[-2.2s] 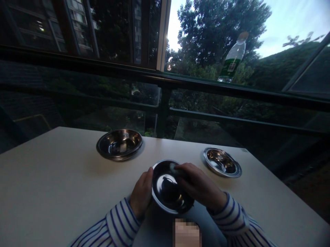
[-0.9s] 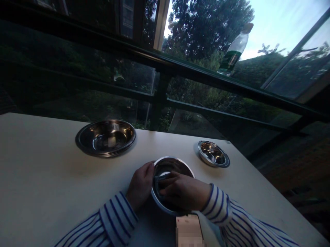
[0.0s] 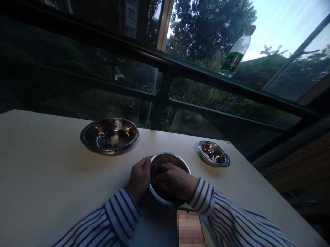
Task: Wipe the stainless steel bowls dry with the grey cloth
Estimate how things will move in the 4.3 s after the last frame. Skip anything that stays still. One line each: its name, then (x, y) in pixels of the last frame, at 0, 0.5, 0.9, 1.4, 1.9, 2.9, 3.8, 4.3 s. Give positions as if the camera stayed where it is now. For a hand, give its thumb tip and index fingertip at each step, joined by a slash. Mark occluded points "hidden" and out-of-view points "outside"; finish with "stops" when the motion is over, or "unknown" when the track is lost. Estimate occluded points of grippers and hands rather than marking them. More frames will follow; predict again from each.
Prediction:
grey cloth: (158, 169) (156, 167) (162, 165) (156, 168) (161, 169) (162, 186) (172, 178) (168, 177)
right hand: (160, 184)/(157, 185) (160, 178)/(157, 179) (163, 173)/(162, 176) (161, 178)/(158, 180) (170, 181)/(159, 169) (166, 187)/(160, 189) (176, 177)/(172, 178) (169, 179)/(161, 180)

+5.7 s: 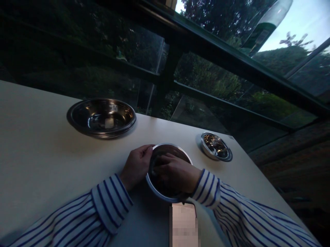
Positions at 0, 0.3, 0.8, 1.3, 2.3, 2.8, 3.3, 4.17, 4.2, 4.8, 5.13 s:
grey cloth: (156, 167) (157, 176) (156, 170) (162, 162) (169, 181) (160, 162) (160, 179) (163, 168) (163, 168) (162, 164) (155, 169)
right hand: (163, 176)/(157, 176) (164, 181)/(155, 183) (162, 178)/(155, 180) (166, 166)/(162, 166) (177, 186)/(167, 186) (164, 168)/(159, 167) (166, 183)/(159, 184) (168, 169)/(161, 167) (167, 170)/(160, 168) (166, 168)/(160, 165) (160, 175)/(154, 174)

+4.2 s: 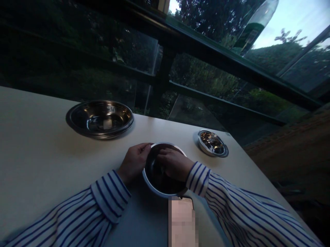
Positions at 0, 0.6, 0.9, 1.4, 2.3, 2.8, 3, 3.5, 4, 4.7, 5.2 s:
small stainless steel bowl: (166, 170) (165, 169) (166, 170) (165, 166) (165, 160) (164, 160) (162, 161) (163, 163) (163, 163) (161, 162) (161, 160)
grey cloth: (160, 165) (160, 162) (153, 167) (151, 159) (158, 152) (154, 170) (152, 171) (147, 157) (146, 158) (145, 163) (148, 172)
left hand: (155, 146)/(159, 145) (154, 146)/(158, 145) (154, 146)/(158, 145) (150, 144)/(154, 144) (148, 142)/(151, 142) (145, 142)/(149, 143) (144, 142)/(147, 143) (145, 142)/(150, 143) (147, 142)/(151, 143) (142, 138)/(148, 141) (144, 140)/(148, 144)
right hand: (164, 167)/(158, 166) (163, 165)/(158, 163) (158, 172)/(153, 171) (154, 166)/(148, 164) (159, 152)/(154, 149) (154, 178)/(148, 169) (156, 180)/(149, 171) (152, 166)/(143, 156) (154, 169)/(145, 162) (143, 164)/(139, 153) (154, 183)/(145, 171)

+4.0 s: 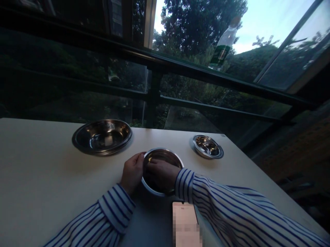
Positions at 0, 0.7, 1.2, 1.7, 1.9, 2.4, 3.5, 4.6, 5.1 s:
grey cloth: (147, 169) (146, 174) (150, 182) (150, 180) (146, 164) (150, 175) (154, 155) (156, 153) (167, 154)
left hand: (146, 153)/(150, 153) (141, 150)/(147, 152) (143, 152)/(148, 154) (146, 152)/(150, 155) (146, 152)/(150, 156) (147, 154)/(151, 158) (145, 152)/(149, 156) (143, 150)/(149, 158) (147, 153)/(151, 160)
right hand: (155, 178)/(147, 173) (145, 175)/(140, 165) (156, 191)/(147, 181) (158, 188)/(147, 180) (148, 174)/(143, 172) (153, 183)/(143, 174) (155, 155)/(150, 154) (158, 154)/(152, 154) (168, 155)/(162, 154)

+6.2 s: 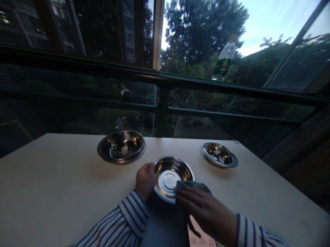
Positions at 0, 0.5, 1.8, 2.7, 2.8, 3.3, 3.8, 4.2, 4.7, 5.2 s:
grey cloth: (189, 189) (180, 185) (158, 185) (167, 172) (164, 172) (171, 166) (169, 180) (168, 176) (161, 169) (156, 181)
right hand: (186, 207)/(171, 199) (180, 200)/(165, 196) (157, 189)/(149, 182) (171, 176)/(165, 173) (170, 178)/(163, 174) (177, 171)/(166, 165) (175, 176)/(167, 174) (169, 178)/(160, 177) (163, 172)/(161, 176) (159, 189)/(150, 183)

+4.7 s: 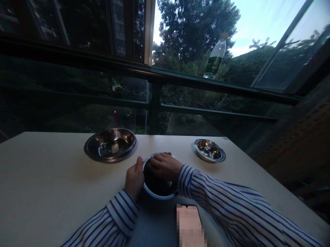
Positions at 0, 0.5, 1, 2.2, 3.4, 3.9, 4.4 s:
grey cloth: (153, 167) (148, 178) (163, 157) (176, 186) (156, 164) (161, 184) (171, 186)
left hand: (143, 156)/(149, 169) (138, 154)/(146, 162) (142, 155)/(151, 163) stops
right hand: (155, 169)/(153, 173) (151, 186)/(142, 180) (164, 155)/(159, 154) (181, 198)/(177, 201) (158, 170)/(153, 170) (164, 184)/(161, 183) (175, 186)/(169, 188)

